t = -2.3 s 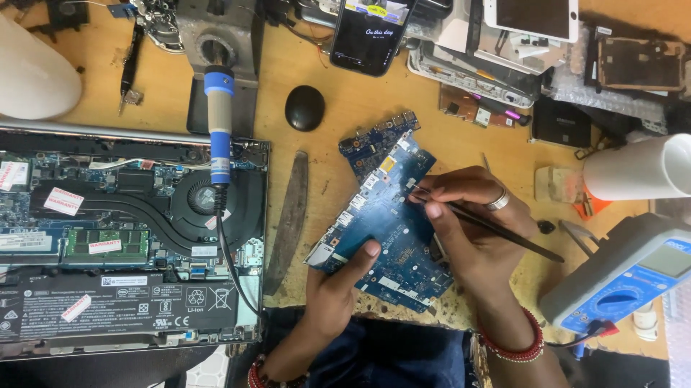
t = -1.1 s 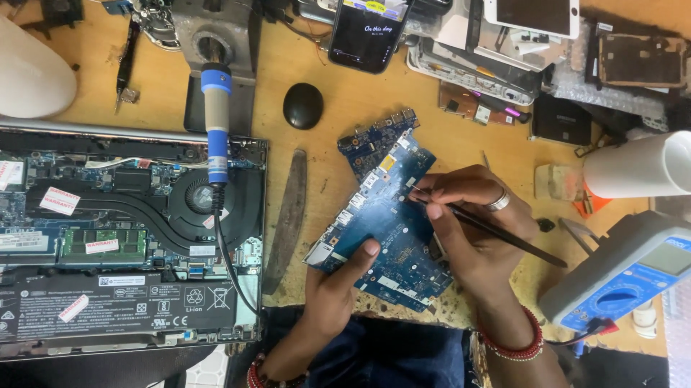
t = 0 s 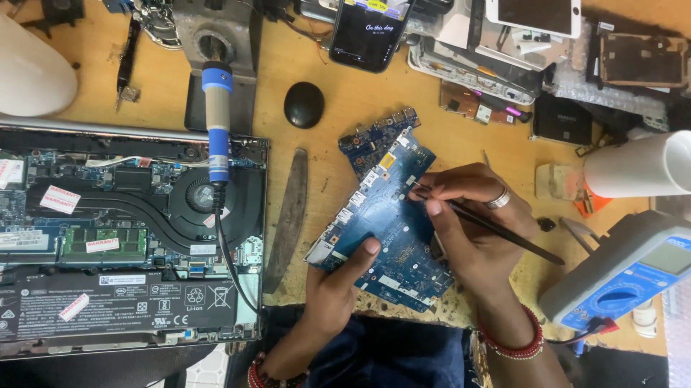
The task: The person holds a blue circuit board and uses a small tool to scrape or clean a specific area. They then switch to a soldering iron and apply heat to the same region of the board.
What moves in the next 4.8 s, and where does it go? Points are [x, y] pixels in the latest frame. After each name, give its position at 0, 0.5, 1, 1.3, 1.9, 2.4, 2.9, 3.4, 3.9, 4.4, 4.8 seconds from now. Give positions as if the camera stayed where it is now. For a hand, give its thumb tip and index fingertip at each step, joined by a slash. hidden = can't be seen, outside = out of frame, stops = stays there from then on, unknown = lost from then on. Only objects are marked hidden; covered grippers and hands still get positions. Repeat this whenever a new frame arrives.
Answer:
left hand: [372, 263]/[372, 244] [369, 259]/[373, 242] [361, 257]/[373, 244] [366, 259]/[373, 244] [373, 263]/[375, 243] [366, 260]/[372, 245] [365, 260]/[373, 244] [367, 260]/[373, 244] [369, 259]/[374, 243] [375, 257]/[373, 235] [379, 255]/[365, 218]

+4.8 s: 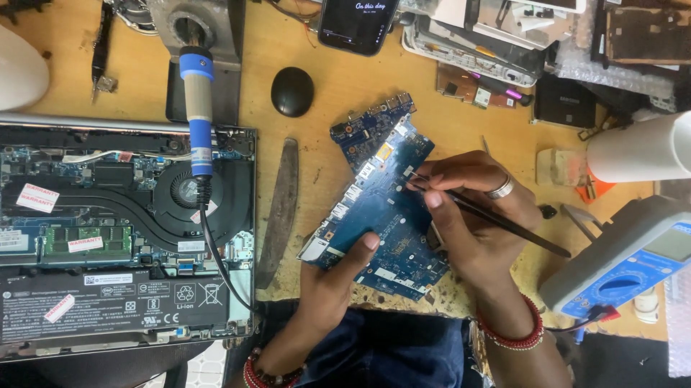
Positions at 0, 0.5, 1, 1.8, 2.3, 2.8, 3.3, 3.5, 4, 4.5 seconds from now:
blue circuit board with silver ports: [380, 213] [381, 214] [381, 214] [380, 214] [381, 215] [386, 226] stops
long black tweezers: [491, 216] [493, 217] [494, 216] [495, 215] [504, 216] [540, 220] [530, 217] [527, 218] [524, 217] [519, 218]
left hand: [375, 249]/[361, 211] [371, 257]/[371, 238] [373, 262]/[369, 240] [374, 262]/[371, 239] [368, 259]/[369, 241] [362, 266]/[368, 249] [371, 270]/[368, 246] [369, 269]/[368, 247] [368, 269]/[368, 248] [376, 266]/[371, 244]
right hand: [429, 188]/[434, 183] [431, 191]/[438, 186] [430, 192]/[437, 186] [430, 191]/[436, 185] [444, 186]/[449, 182] [484, 183]/[492, 180] [477, 183]/[483, 180] [474, 183]/[481, 178] [471, 178]/[478, 176] [467, 179]/[477, 177]

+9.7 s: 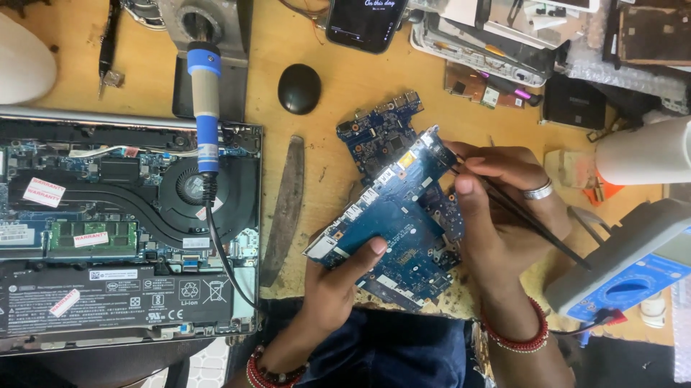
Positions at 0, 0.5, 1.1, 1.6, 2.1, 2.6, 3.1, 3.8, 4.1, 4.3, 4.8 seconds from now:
right hand: [462, 174]/[472, 170] [467, 174]/[473, 172] [472, 176]/[476, 173] [473, 176]/[479, 171] [473, 174]/[478, 168] [470, 173]/[476, 168] [471, 174]/[477, 169] [471, 173]/[479, 165] [472, 172]/[478, 165] stops

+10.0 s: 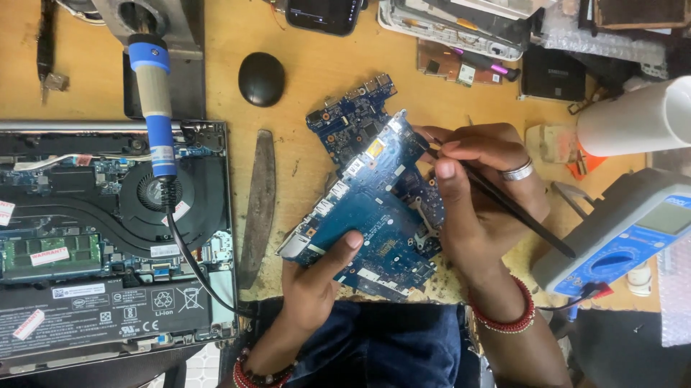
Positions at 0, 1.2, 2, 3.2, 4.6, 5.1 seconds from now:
blue circuit board with silver ports: [365, 210] [366, 212] [366, 211] [391, 216] [373, 250] [369, 257]
long black tweezers: [497, 196] [507, 203] [511, 202] [544, 189] [416, 109] [391, 132]
left hand: [340, 254]/[348, 239] [342, 256]/[349, 239] [343, 257]/[350, 240] [379, 240]/[351, 269] [358, 274]/[363, 246] [355, 281]/[362, 248]
right hand: [445, 159]/[450, 154] [448, 164]/[451, 160] [450, 163]/[455, 157] [515, 158]/[505, 142] [435, 163]/[435, 159] [461, 144]/[465, 142]

